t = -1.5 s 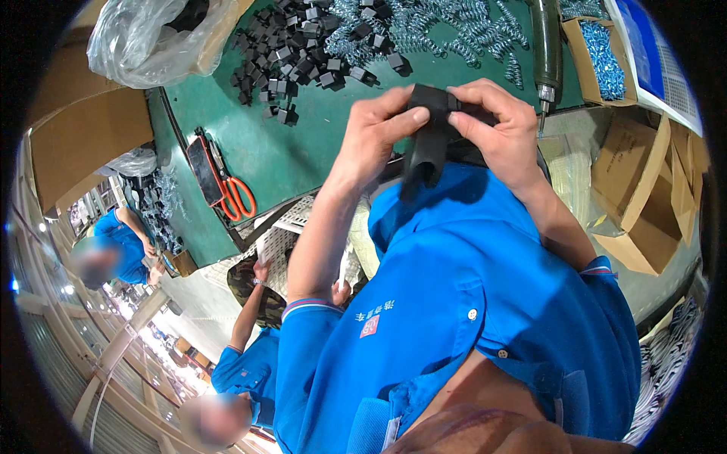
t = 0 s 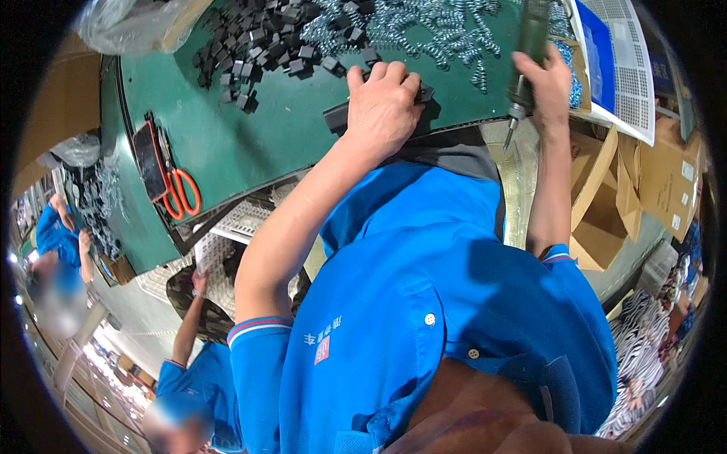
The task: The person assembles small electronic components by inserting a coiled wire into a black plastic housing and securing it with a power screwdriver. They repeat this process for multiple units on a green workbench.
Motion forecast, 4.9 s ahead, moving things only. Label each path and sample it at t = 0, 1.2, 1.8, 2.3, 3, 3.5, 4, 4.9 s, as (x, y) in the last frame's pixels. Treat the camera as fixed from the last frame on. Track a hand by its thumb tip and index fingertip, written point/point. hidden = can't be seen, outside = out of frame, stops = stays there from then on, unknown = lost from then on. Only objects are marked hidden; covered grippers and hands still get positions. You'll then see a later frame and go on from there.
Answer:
green power screwdriver: (528, 57) (530, 43) (536, 28) (515, 39) (514, 45) stops
left hand: (416, 107)/(415, 84) (420, 106)/(413, 89) (412, 105)/(411, 81) (415, 106)/(413, 79) (207, 267)/(188, 270) outside outside (315, 111)/(333, 68)
right hand: (522, 53)/(529, 39) (460, 44)/outside (448, 84)/(445, 28) (513, 59)/(532, 41) (575, 65)/(578, 68) (565, 137)/(567, 144) (501, 138)/(501, 140) (488, 139)/(484, 139)

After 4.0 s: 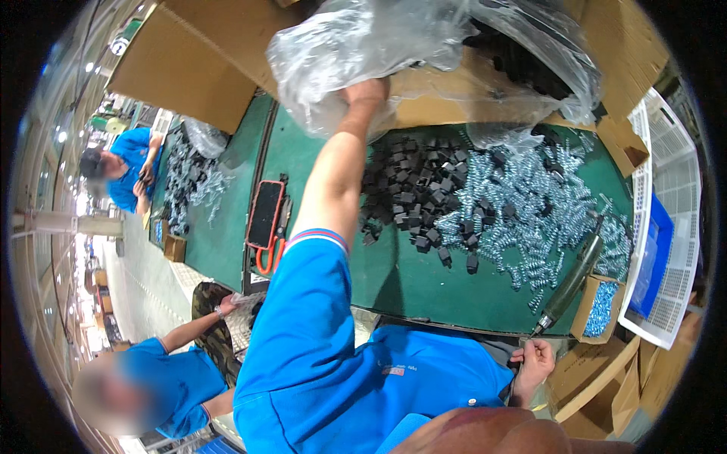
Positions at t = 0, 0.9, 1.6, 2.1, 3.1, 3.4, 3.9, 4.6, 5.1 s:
black plastic housing: hidden (458, 287) (466, 306) stops
small black plastic button: hidden hidden hidden hidden hidden hidden hidden (479, 249) (487, 293)
coiled metal spring: hidden hidden hidden hidden (538, 290) (516, 290) (535, 281) (489, 297) (489, 297)
left hand: (388, 69)/(368, 47) (419, 289)/(448, 281) (446, 322)/(440, 298) (442, 351)/(447, 355) (528, 291)/(531, 281) (516, 293)/(516, 283) (493, 235)/(497, 215) (470, 254)/(482, 242) (480, 302)/(486, 284)
right hand: (531, 341)/(530, 342) (521, 340)/(518, 338) (525, 341)/(526, 337) (522, 340)/(524, 337) (525, 339)/(528, 332) (536, 309)/(540, 295) (535, 281)/(537, 266) (499, 299)/(509, 280) (482, 311)/(497, 288)

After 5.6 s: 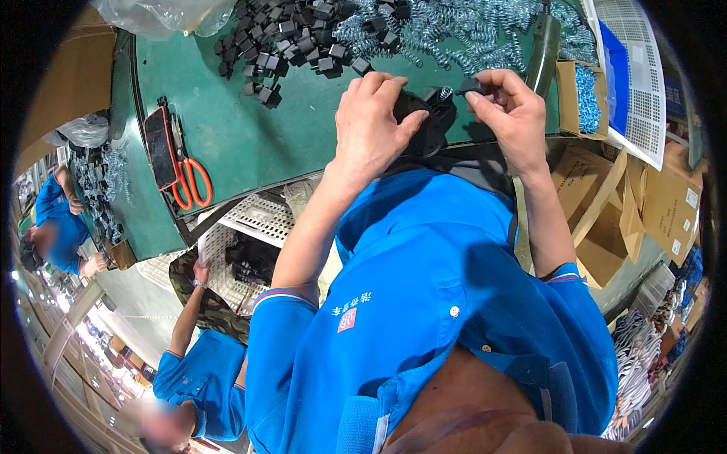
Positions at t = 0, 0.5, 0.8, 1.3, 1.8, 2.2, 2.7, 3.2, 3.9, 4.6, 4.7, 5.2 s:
green power screwdriver: (544, 59) (544, 59) (544, 59) (544, 59) (544, 59) (544, 59) (544, 59) (544, 59) (589, 87) (526, 60) (525, 60) (531, 65)
black plastic housing: (420, 125) (424, 123) (422, 125) (424, 169) (424, 188) (409, 157) (410, 136) (379, 129) (381, 128) stops
small black plastic button: (471, 86) (451, 95) (448, 87) (429, 118) (429, 129) hidden hidden hidden hidden hidden hidden hidden
small blue screw: hidden hidden hidden hidden hidden (516, 148) (516, 148) (516, 148) (513, 155) (435, 107) stops
left hand: (418, 115)/(404, 80) (419, 115)/(403, 87) (388, 89)/(399, 86) (403, 122)/(417, 100) (402, 146)/(423, 113) (411, 149)/(410, 98) (418, 132)/(408, 99) (412, 130)/(413, 95) (417, 125)/(415, 98) (422, 121)/(419, 98) (422, 121)/(419, 99) (423, 118)/(417, 104)
right hand: (468, 95)/(473, 82) (446, 102)/(459, 94) (445, 96)/(455, 88) (432, 130)/(440, 114) (434, 147)/(436, 124) (435, 140)/(433, 119) (438, 115)/(429, 107) (536, 79)/(563, 61) (602, 73)/(596, 44) (515, 46)/outside (512, 47)/outside (468, 71)/(495, 26)

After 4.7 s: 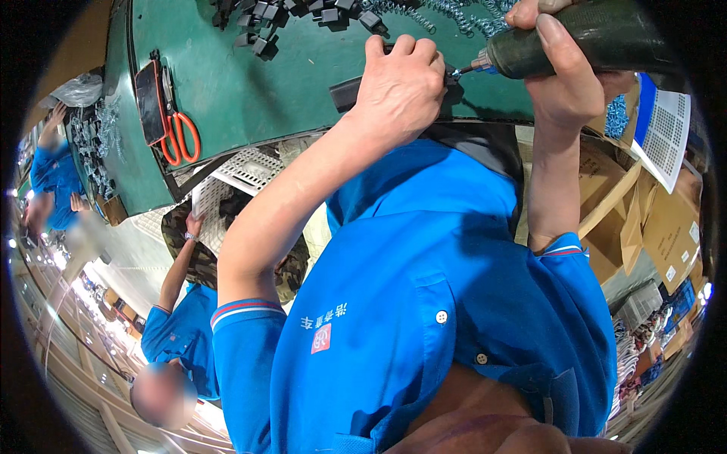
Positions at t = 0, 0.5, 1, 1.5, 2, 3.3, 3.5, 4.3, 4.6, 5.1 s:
green power screwdriver: (574, 43) (578, 52) (574, 35) (575, 44) (583, 55) stops
black plastic housing: (392, 87) (393, 87) (387, 87) (397, 82) (403, 144) (350, 190) (189, 215) hidden hidden hidden
left hand: (435, 88)/(435, 64) (437, 85)/(431, 69) (431, 90)/(434, 66) (436, 85)/(437, 53) (381, 64)/(453, 92) (360, 178)/(362, 150) (196, 210)/(196, 220) unknown

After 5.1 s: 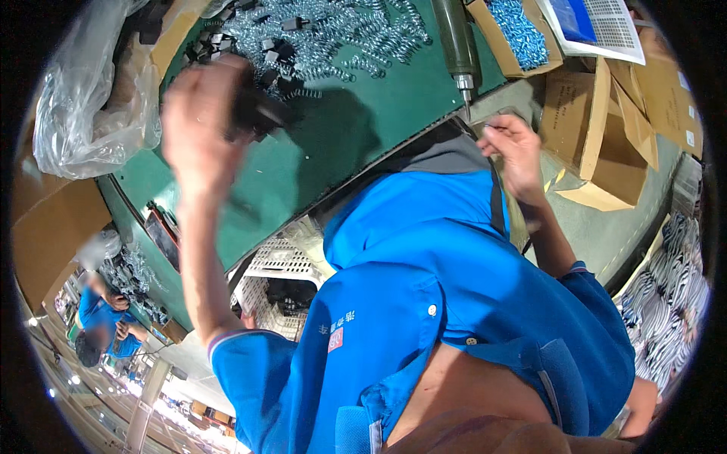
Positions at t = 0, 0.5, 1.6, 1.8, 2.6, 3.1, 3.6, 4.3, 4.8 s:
black plastic housing: (248, 104) (355, 133) (346, 153) (346, 153) (346, 153) (346, 153) (352, 153) (355, 152) (360, 185)
small black plastic button: hidden hidden hidden hidden (311, 13) (369, 77) (356, 94) (354, 101) (348, 122)
coiled metal spring: hidden hidden (357, 41) (330, 64) (356, 95) (353, 92) (347, 110) hidden hidden
small blue screw: (482, 128) (469, 123) stops
left hand: (236, 110)/(233, 61) (343, 175)/(387, 147) (359, 43)/(354, 29) (336, 76)/(332, 65) (350, 108)/(347, 93) (350, 109)/(346, 94) (356, 127)/(329, 93) (360, 135)/(350, 114) (334, 149)/(347, 124)
right hand: (488, 129)/(487, 121) (471, 124)/(472, 113) (499, 103)/(499, 91) (462, 74)/(457, 59) (301, 29)/(294, 14) (377, 87)/(368, 62) (361, 106)/(350, 86) (358, 110)/(349, 92) (362, 132)/(354, 109)

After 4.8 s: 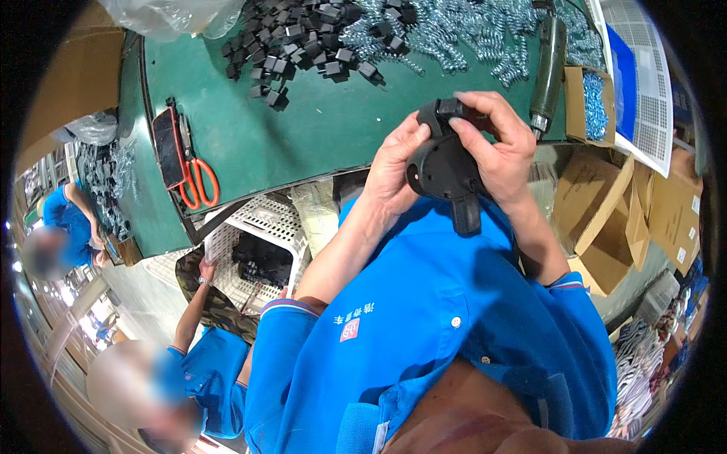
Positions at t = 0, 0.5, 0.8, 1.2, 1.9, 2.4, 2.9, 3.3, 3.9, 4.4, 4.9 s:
green power screwdriver: (550, 68) (550, 68) (550, 68) (550, 68) (550, 68) (550, 68) (550, 68) (550, 68) (559, 78) (553, 81) (575, 107)
black plastic housing: (448, 166) (422, 175) (443, 166) (433, 142) (415, 144) (408, 134) (412, 135) (408, 134) (415, 127) stops
small blue screw: (529, 159) (529, 159) (529, 159) (529, 159) (529, 159) (529, 159) (529, 159) (527, 160) (524, 161) (522, 167) (486, 126)
left hand: (423, 124)/(439, 110) (445, 129)/(446, 94) (456, 127)/(454, 107) (437, 140)/(426, 114) (433, 140)/(437, 105) (428, 140)/(442, 104) (436, 139)/(440, 110) (427, 135)/(426, 118) (438, 139)/(444, 104) (451, 131)/(454, 108) (446, 128)/(449, 109)
right hand: (458, 123)/(462, 100) (466, 127)/(464, 109) (461, 120)/(466, 105) (455, 131)/(448, 114) (447, 136)/(442, 112) (447, 138)/(450, 121) (458, 133)/(456, 118) (454, 142)/(451, 113) (534, 80)/(566, 60) (545, 73)/(560, 66) (586, 78)/(600, 28)

